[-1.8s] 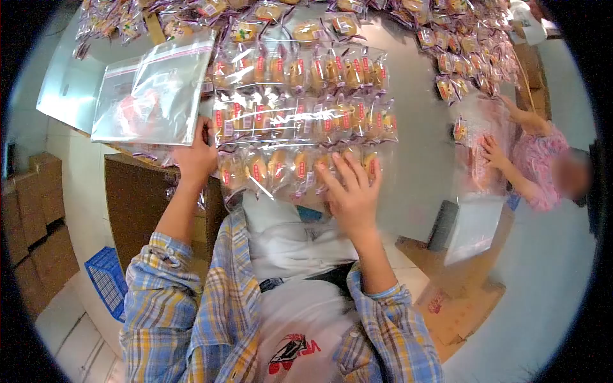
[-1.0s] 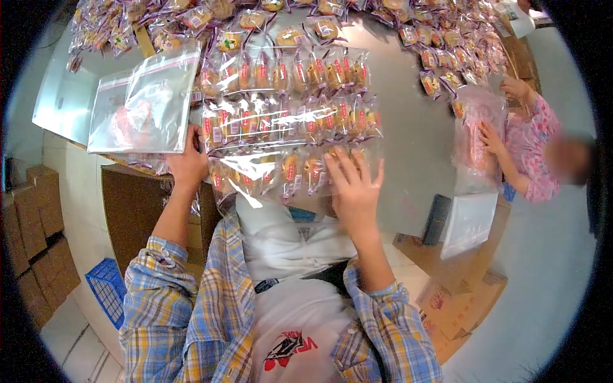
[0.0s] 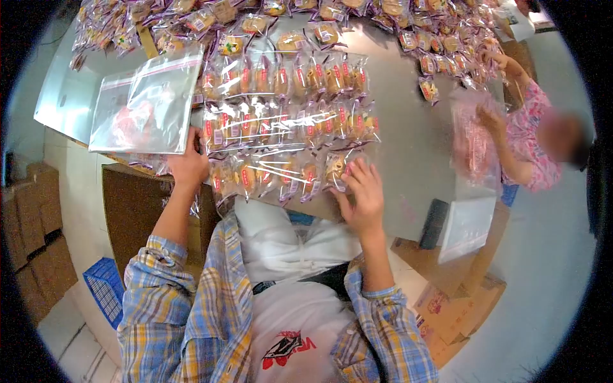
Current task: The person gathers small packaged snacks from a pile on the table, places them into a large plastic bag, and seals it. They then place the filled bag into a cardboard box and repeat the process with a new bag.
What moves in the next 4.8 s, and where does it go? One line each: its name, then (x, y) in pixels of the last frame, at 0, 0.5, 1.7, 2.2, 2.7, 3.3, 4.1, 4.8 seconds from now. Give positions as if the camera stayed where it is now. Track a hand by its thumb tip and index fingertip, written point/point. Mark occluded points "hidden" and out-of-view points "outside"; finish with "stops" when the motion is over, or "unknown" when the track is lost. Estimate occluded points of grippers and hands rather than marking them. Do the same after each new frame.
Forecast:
large clear plastic bag of snacks: (289, 127) (290, 128) (291, 128) (291, 128) (289, 128) (288, 127) (267, 122) (291, 127)
purple-wrapped snack cake with green and yellow label: (231, 45) (231, 45) (231, 45) (231, 45) (231, 45) (231, 45) (227, 42) (443, 135)
right hand: (340, 188)/(343, 173) (335, 190)/(333, 174) (294, 194)/(291, 180) (345, 191)/(354, 172) (345, 191)/(363, 171) (360, 195)/(361, 187) (219, 60)/(241, 11) (437, 163)/(448, 122)

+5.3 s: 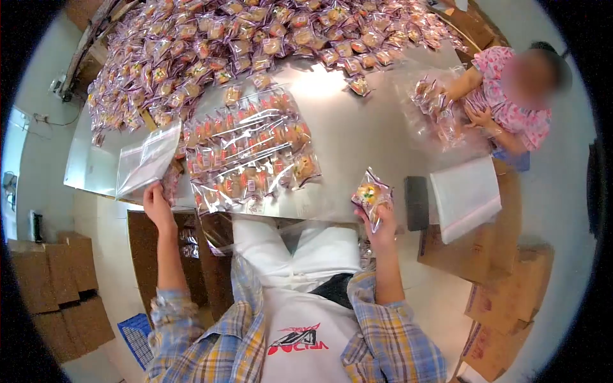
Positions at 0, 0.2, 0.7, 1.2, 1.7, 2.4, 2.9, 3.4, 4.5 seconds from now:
purple-wrapped snack cake with green and yellow label: (370, 194) (354, 206) (335, 215) (327, 224) (319, 203) (316, 182) (310, 177) (311, 172) hidden
left hand: (157, 185)/(161, 186) (245, 221)/(245, 221) (311, 196)/(313, 187) (305, 186)/(317, 165) (295, 183)/(296, 173) (305, 193)/(303, 161) (303, 196)/(299, 166) (311, 191)/(310, 164) (306, 190)/(311, 164)
right hand: (378, 206)/(371, 186) (365, 220)/(353, 194) (335, 224)/(329, 204) (345, 217)/(319, 213) (323, 194)/(316, 191) (309, 181)/(308, 176) (306, 199)/(330, 169) (311, 192)/(327, 158) (307, 199)/(321, 165)

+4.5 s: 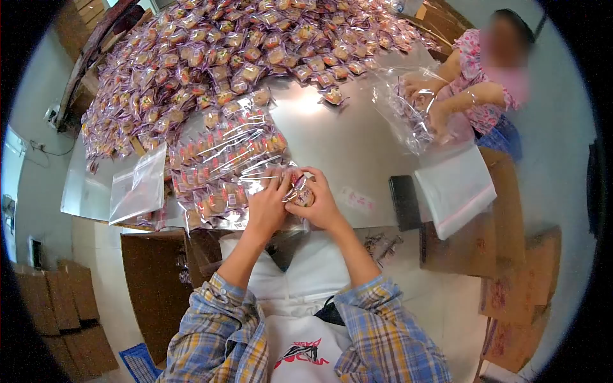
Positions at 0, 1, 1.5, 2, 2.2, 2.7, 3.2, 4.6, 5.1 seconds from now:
large clear plastic bag of snacks: (230, 168) (226, 171) (222, 171) (218, 168) (218, 168) (213, 168) (210, 166) (213, 169) (206, 171)
purple-wrapped snack cake: (303, 191) (319, 208) (276, 215) (250, 210) (246, 212) (244, 194) (243, 197) hidden hidden
left hand: (287, 199)/(289, 172) (262, 214)/(251, 189) (248, 204)/(235, 184) (240, 211)/(232, 183) (235, 211)/(229, 185) (234, 205)/(224, 186) (233, 203)/(220, 181) (237, 203)/(225, 186) (216, 218)/(199, 203)
right hand: (287, 207)/(299, 172) (301, 220)/(313, 198) (286, 199)/(263, 203) (253, 223)/(251, 193) (253, 223)/(245, 206) (253, 205)/(235, 198) (250, 201)/(243, 195) (245, 200)/(234, 177) (230, 211)/(216, 186)

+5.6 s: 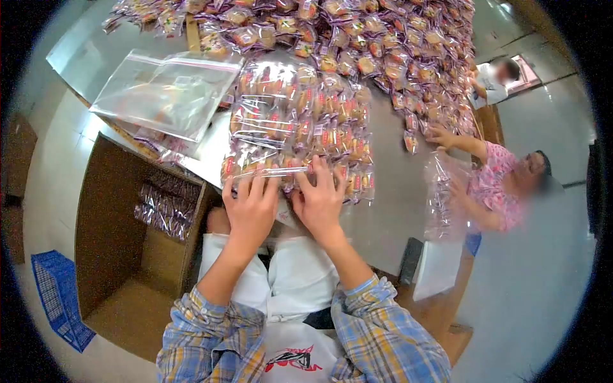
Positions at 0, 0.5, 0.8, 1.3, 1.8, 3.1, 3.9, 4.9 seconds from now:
large clear plastic bag of snacks: (301, 131) (297, 135) (306, 142) (312, 142) (316, 149) (312, 162) stops
left hand: (272, 190)/(273, 175) (266, 205)/(272, 186) (241, 209)/(222, 168) (234, 217)/(224, 199) (246, 233)/(243, 221) (312, 252)/(323, 239) (294, 208)/(295, 188) (313, 216)/(314, 192)
right hand: (299, 189)/(300, 165) (286, 195)/(296, 161) (259, 202)/(257, 170) (256, 199)/(253, 172) (252, 199)/(254, 183) (314, 217)/(318, 198) (310, 210)/(313, 187) (340, 215)/(351, 191)

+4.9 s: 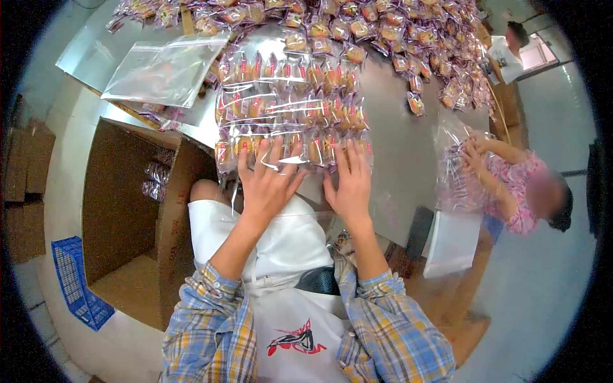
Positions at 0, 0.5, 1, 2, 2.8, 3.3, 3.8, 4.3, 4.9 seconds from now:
left hand: (300, 172)/(297, 146) (299, 169)/(298, 147) (293, 205)/(298, 192) (333, 185)/(334, 174) (290, 181)/(290, 164) (303, 188)/(305, 167) (306, 181)/(306, 163) stops
right hand: (330, 173)/(339, 145) (316, 164)/(333, 134) (319, 211)/(322, 193) (321, 207)/(324, 202) (320, 204)/(322, 200) (323, 212)/(321, 201) (330, 213)/(332, 208) stops

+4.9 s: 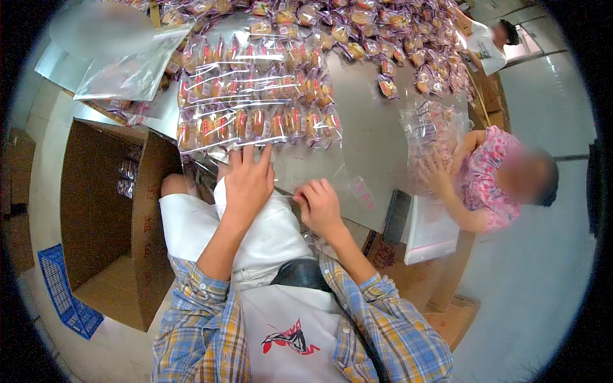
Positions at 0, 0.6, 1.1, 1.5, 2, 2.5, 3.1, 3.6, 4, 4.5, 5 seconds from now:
large clear plastic bag of snacks: (257, 97) (256, 96) (254, 93) (254, 92) (249, 93) (234, 93) (239, 95) (236, 94) (237, 91) (237, 87) (239, 85)
purple-wrapped snack cake: hidden hidden hidden hidden hidden (346, 70) (292, 158) (270, 159) (272, 141) (273, 136) hidden
left hand: (268, 167)/(269, 146) (268, 166)/(268, 144) (268, 167)/(266, 147) (268, 166)/(265, 149) (263, 174)/(264, 146) (256, 151)/(259, 123) (254, 143)/(249, 111) (248, 139)/(249, 113) (245, 137)/(246, 112) (246, 134)/(244, 111) (247, 133)/(245, 112)
right hand: (299, 197)/(301, 195) (301, 195)/(306, 192) (340, 70)/(353, 50) (324, 72)/(332, 51) (330, 64)/(324, 41) (335, 72)/(353, 56) (274, 173)/(281, 143) (270, 169)/(261, 152) (281, 153)/(270, 144) (272, 139)/(269, 117) (261, 131)/(258, 104)

